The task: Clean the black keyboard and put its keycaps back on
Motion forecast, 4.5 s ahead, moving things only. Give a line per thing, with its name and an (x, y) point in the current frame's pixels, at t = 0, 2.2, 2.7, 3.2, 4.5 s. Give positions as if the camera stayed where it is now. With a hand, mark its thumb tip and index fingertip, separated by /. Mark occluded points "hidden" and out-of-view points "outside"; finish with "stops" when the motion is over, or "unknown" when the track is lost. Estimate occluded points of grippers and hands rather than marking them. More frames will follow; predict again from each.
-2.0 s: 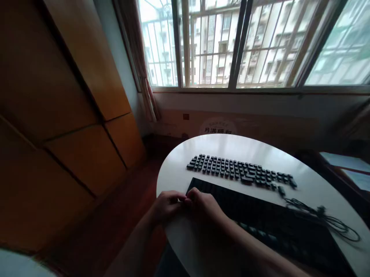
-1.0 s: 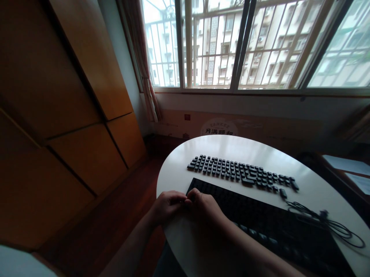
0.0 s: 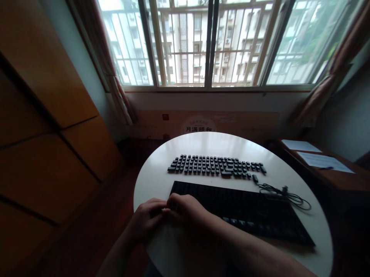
wire keycap puller: hidden hidden hidden (185, 190) (177, 203)
left hand: (167, 211)/(172, 208) (169, 178)/(171, 173) (169, 176)/(172, 174) (169, 178)/(171, 179) (176, 195)/(180, 189)

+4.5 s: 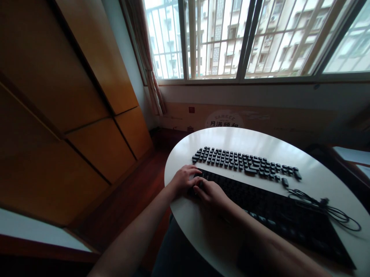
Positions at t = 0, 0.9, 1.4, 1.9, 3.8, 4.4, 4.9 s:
wire keycap puller: (199, 184) (212, 173) (210, 174) (213, 174) hidden (214, 172) (211, 173)
small black keycap: hidden hidden hidden (197, 176) (199, 162) stops
left hand: (198, 178)/(202, 174) (195, 177)/(199, 176) (196, 182)/(199, 179) (195, 179)/(198, 176) (197, 163)/(203, 163) (192, 157)/(196, 157) (194, 172)/(198, 173)
right hand: (194, 190)/(194, 190) (207, 169)/(208, 172) (203, 175)/(203, 177) (206, 174)/(204, 176) unknown

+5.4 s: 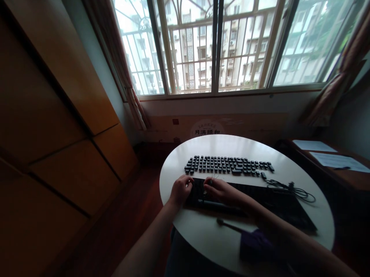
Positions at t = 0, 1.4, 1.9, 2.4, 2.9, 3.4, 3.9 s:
wire keycap puller: (208, 185) (213, 185) (216, 184) (221, 183) (227, 183) stops
small black keycap: hidden hidden hidden hidden (205, 172) (196, 166) (196, 172)
left hand: (189, 183)/(194, 182) (191, 184)/(196, 184) (196, 183)/(198, 180) (206, 191)/(207, 189) (204, 175)/(207, 169) (195, 165)/(198, 164) (197, 173)/(201, 172)
right hand: (203, 186)/(205, 190) (207, 184)/(207, 189) (213, 184)/(211, 185) (209, 193)/(208, 193) (219, 179)/(218, 181) (219, 177)/(219, 180) (217, 180)/(217, 182)

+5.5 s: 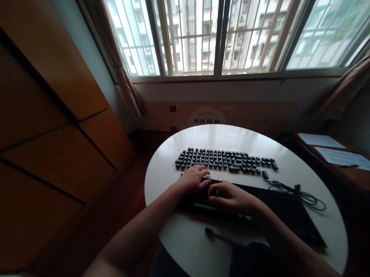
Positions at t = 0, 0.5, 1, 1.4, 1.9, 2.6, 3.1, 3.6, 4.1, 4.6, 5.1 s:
wire keycap puller: (218, 190) (215, 191) (212, 192) (210, 193) (211, 198) hidden hidden hidden hidden hidden hidden
black spacebar keycap: (206, 208) (206, 208) (206, 208) (206, 208) (206, 208) (205, 205) (204, 204) (201, 203) (198, 202) (198, 204) (200, 205)
left hand: (210, 182)/(210, 175) (210, 181)/(209, 178) (210, 181)/(209, 178) (209, 181)/(209, 179) (209, 182)/(209, 180) (208, 179)/(209, 179) (198, 209)/(201, 201) (198, 206)/(201, 201) (196, 209)/(200, 194) (198, 212)/(200, 195) (198, 212)/(199, 203)
right hand: (209, 201)/(212, 203) (207, 202)/(210, 205) (207, 215)/(212, 218) (205, 206)/(211, 211) (210, 201)/(216, 208) (206, 208)/(210, 211) (205, 206)/(207, 208) (203, 206)/(206, 210) (200, 203)/(201, 205) (198, 207)/(199, 206) (201, 204)/(202, 206)

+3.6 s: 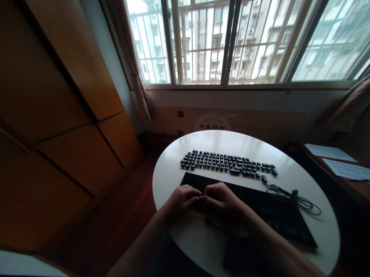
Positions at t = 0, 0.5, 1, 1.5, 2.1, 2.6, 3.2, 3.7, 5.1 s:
wire keycap puller: hidden hidden hidden hidden (216, 198) (215, 202) (227, 174) (224, 177) (221, 178)
black spacebar keycap: (202, 198) (199, 196) (198, 198) (201, 199) (208, 201) (209, 202) (214, 169) (212, 171) (212, 174)
left hand: (199, 200)/(202, 196) (197, 201)/(201, 189) (199, 205)/(202, 191) (199, 204)/(200, 197) (201, 202)/(201, 197) (201, 203)/(200, 199) (196, 197)/(200, 194) (193, 192)/(197, 190) (209, 178)/(213, 175)
right hand: (203, 198)/(205, 202) (201, 195)/(202, 197) (199, 198)/(200, 198) (202, 195)/(203, 198) (218, 202)/(217, 204) (217, 212)/(218, 208) (221, 175)/(220, 174) (218, 178)/(217, 175) (216, 179)/(214, 176)

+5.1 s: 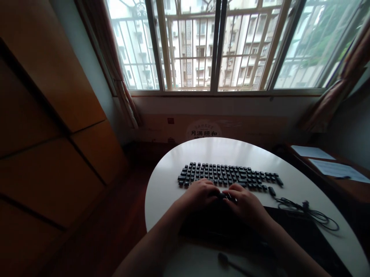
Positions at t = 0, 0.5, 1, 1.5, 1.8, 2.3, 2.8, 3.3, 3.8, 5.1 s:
wire keycap puller: (231, 198) (222, 196) (221, 191) (221, 190) (219, 190) (217, 189) (217, 190) (217, 194) (215, 195) (276, 204)
black spacebar keycap: (221, 195) (216, 192) (213, 190) (212, 189) (211, 189) (209, 189) (209, 190) (208, 190) (207, 186) (210, 185)
left hand: (216, 199)/(220, 195) (215, 196)/(218, 192) (187, 164)/(189, 164) stops
right hand: (225, 200)/(221, 195) (223, 196)/(220, 195) (221, 194)/(218, 192) (218, 193)/(214, 188) (218, 192)/(213, 191) (218, 191)/(213, 192) (215, 191)/(212, 191) (212, 194)/(210, 196) (212, 194)/(208, 196) (295, 191)/(268, 197)

